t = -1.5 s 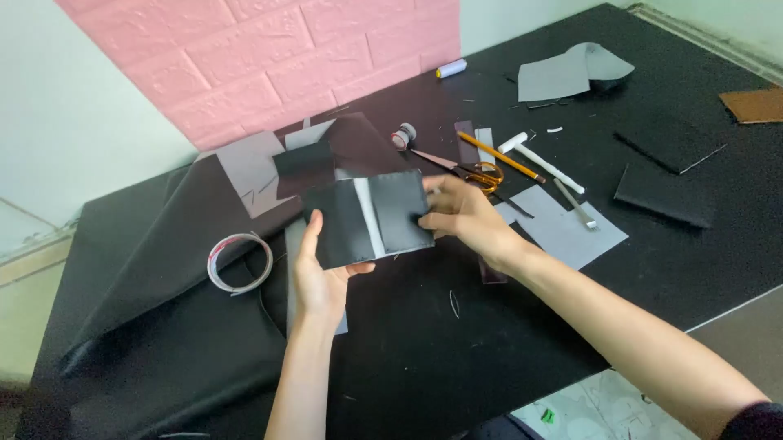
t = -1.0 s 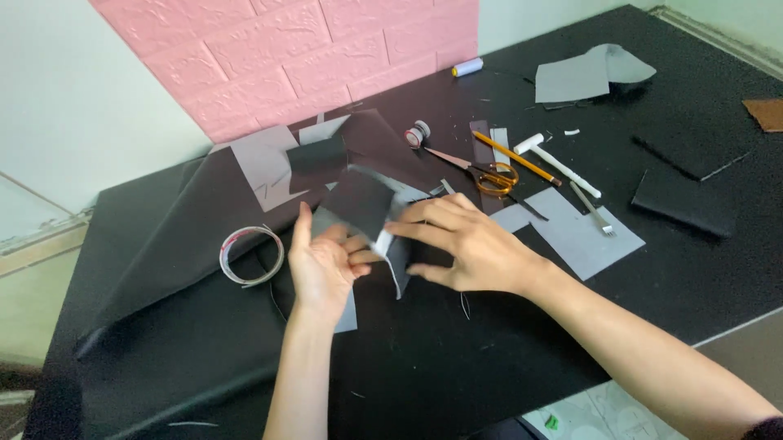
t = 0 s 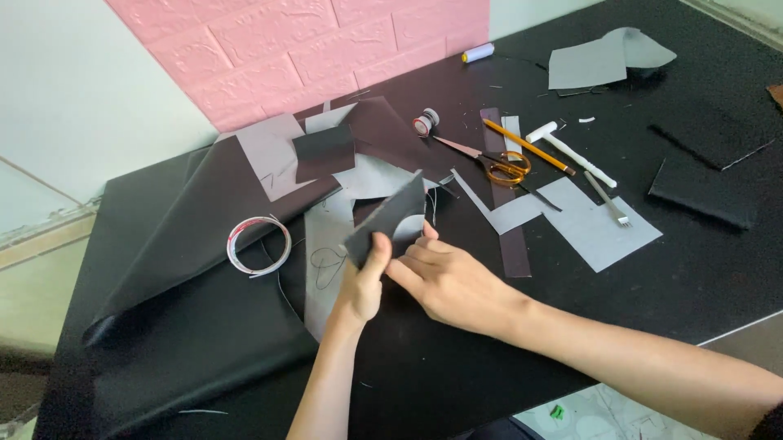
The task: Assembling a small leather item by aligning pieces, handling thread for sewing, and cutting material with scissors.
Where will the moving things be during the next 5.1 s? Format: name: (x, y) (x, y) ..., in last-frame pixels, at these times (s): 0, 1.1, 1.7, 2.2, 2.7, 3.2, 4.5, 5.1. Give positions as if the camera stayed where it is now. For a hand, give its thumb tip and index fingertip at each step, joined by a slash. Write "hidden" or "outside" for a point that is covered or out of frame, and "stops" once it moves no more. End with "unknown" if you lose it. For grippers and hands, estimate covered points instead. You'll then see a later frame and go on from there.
black leather card holder with grey centre stripe: (389, 221) (331, 226) (333, 225) (390, 245) (426, 268) (430, 256) (394, 228) (431, 233)
left hand: (383, 231)/(397, 207) (307, 237)/(371, 220) (296, 222)/(364, 197) (334, 198)/(403, 202) (438, 277)/(439, 243) (434, 274)/(440, 241) (387, 200)/(374, 173) (418, 237)/(411, 198)
right hand: (403, 273)/(401, 274) (413, 298)/(402, 300) (412, 300)/(398, 304) (403, 237)/(393, 213) (433, 220)/(418, 215) (454, 205)/(433, 223) (446, 196)/(438, 160) (456, 189)/(434, 204)

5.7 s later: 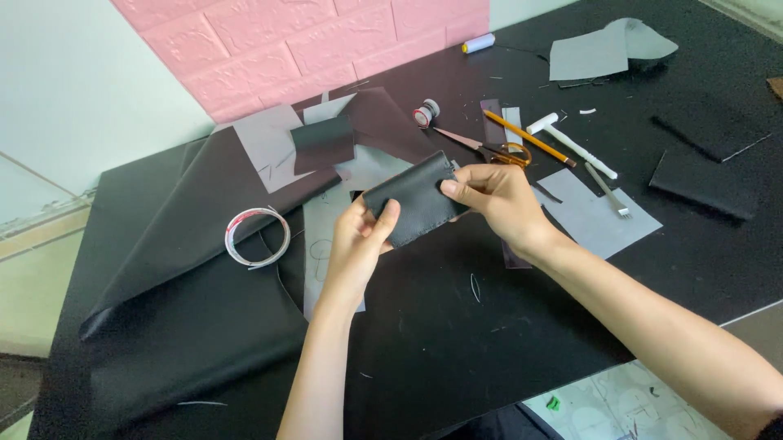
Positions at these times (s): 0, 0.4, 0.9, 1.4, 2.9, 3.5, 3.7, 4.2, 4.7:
black leather card holder with grey centre stripe: (416, 200) (423, 208) (433, 199) (382, 220) (400, 252) stops
left hand: (394, 201)/(397, 193) (408, 213)/(404, 201) (416, 216)/(410, 205) (412, 205)/(411, 212) (273, 188)/(293, 172) (270, 196)/(294, 178) (279, 196)/(293, 180) (375, 204)/(378, 197) (408, 230)/(394, 209)
right hand: (440, 181)/(440, 194) (438, 166)/(433, 164) (459, 166)/(456, 178) (405, 254)/(412, 260) (453, 155)/(469, 220) (413, 243)/(399, 191) (454, 197)/(437, 187) (418, 288)/(417, 233) (466, 173)/(464, 171)

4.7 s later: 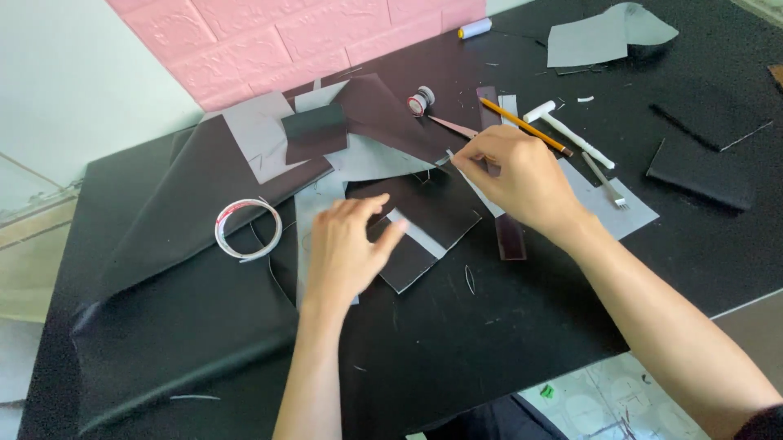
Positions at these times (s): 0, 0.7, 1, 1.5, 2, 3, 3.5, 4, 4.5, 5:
black leather card holder with grey centre stripe: (418, 236) (419, 230) (406, 166) (380, 179) (420, 206) (420, 178) (409, 187) stops
needle with black thread: hidden hidden hidden hidden hidden (345, 218) (347, 215) (353, 208) (313, 195) (393, 202)
left hand: (403, 223)/(388, 201) (402, 213)/(386, 169) (381, 192)/(352, 163) (356, 182)/(358, 177) (401, 195)/(410, 200) (341, 238)/(338, 231) (324, 231)/(325, 228) (352, 225)/(346, 228) (305, 217)/(306, 223) (399, 218)/(406, 224)
right hand: (462, 164)/(459, 162) (439, 193)/(436, 189) (457, 156)/(449, 157) (430, 195)/(417, 212) (451, 184)/(431, 190) (455, 162)/(440, 173) (453, 181)/(448, 174) (453, 186)/(441, 183) (444, 183)/(436, 181) (404, 223)/(399, 210)

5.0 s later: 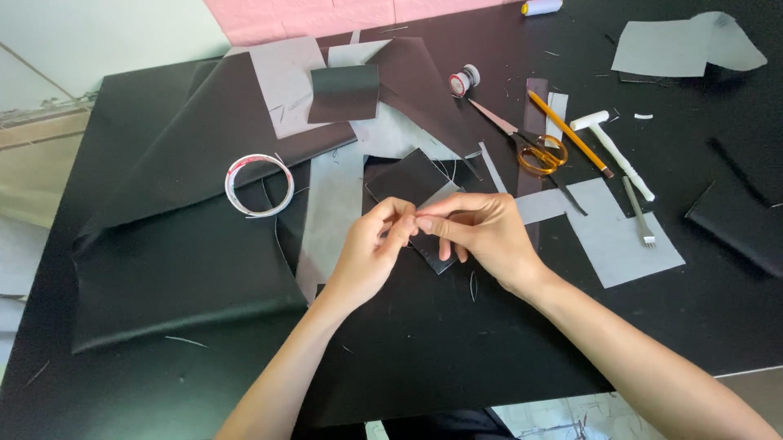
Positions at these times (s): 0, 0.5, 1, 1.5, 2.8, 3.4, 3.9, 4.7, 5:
black leather card holder with grey centre stripe: (418, 189) (407, 206) (402, 189) (430, 246) (439, 237) (485, 259) stops
needle with black thread: (414, 220) (366, 192) (369, 186) (414, 215) (411, 210) (434, 166) (560, 158) outside outside
left hand: (414, 216)/(419, 223) (358, 187)/(358, 191) (363, 191)/(362, 194) (407, 219)/(409, 214) (408, 223)/(408, 216) (440, 181)/(437, 183) (578, 144)/(573, 105) (407, 244)/(401, 207) (404, 246)/(400, 212)
right hand: (418, 225)/(415, 210) (420, 235)/(420, 212) (427, 216)/(413, 206) (418, 222)/(416, 202) (432, 211)/(422, 195) (438, 185)/(426, 148) (568, 173)/(559, 162) outside outside

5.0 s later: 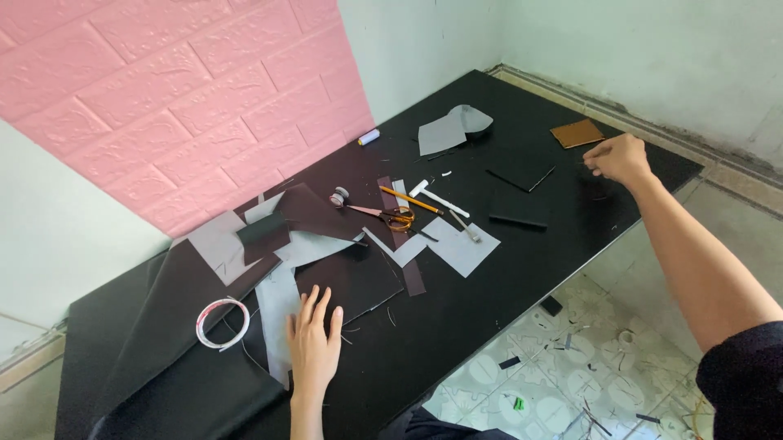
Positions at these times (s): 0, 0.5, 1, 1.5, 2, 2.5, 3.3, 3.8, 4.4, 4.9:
black leather wallet with stitched raw edges: (521, 170) (521, 170) (508, 177) (372, 241) (362, 320) (357, 333) (385, 308) (378, 314) (360, 327) (361, 345)
smooth black folded leather wallet: (519, 210) (519, 210) (519, 210) (519, 210) (519, 210) (519, 210) (519, 210) (519, 210) (513, 209) (406, 287)
left hand: (339, 311)/(330, 292) (341, 310)/(332, 292) (341, 308)/(332, 290) (350, 276)/(363, 259) (364, 338)/(370, 336) (373, 335)/(370, 348) (386, 321)/(394, 329) (356, 327)/(361, 371) (345, 337)/(335, 311) (386, 318)/(368, 289)
right hand: (587, 162)/(585, 161) (589, 148)/(586, 148) (517, 178)/(527, 172) (403, 232)/(398, 256) (383, 325)/(383, 278) (390, 373)/(375, 308) (402, 323)/(383, 299) (410, 300)/(393, 308) (514, 224)/(519, 198) (430, 274)/(414, 288)

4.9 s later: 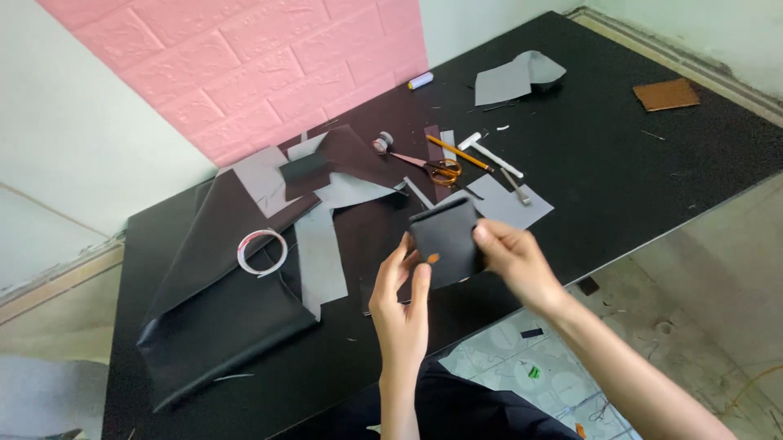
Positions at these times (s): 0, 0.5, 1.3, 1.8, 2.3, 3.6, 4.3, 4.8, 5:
black leather card holder with grey centre stripe: (373, 238) (373, 238) (373, 238) (373, 238) (373, 238) (428, 207) (411, 236) (371, 260) (372, 262)
black leather wallet with stitched raw edges: (398, 291) (398, 291) (398, 291) (377, 279) (310, 304) (372, 224) (548, 140) stops
smooth black folded leather wallet: (447, 242) (410, 257) (574, 189) stops
left hand: (424, 269)/(409, 238) (393, 275)/(377, 251) (417, 307)/(405, 285) (363, 298)/(366, 295) (293, 321)/(303, 310) (346, 247)/(358, 247) (401, 224)/(366, 204) (353, 269)/(353, 289) (357, 273)/(356, 290)
right hand: (475, 231)/(456, 244) (425, 234)/(381, 236) (540, 221)/(553, 173) (413, 266)/(408, 240) (398, 272)/(399, 235) (449, 202)/(441, 205) (429, 218)/(422, 225) (409, 244)/(406, 233) (412, 242)/(409, 234)

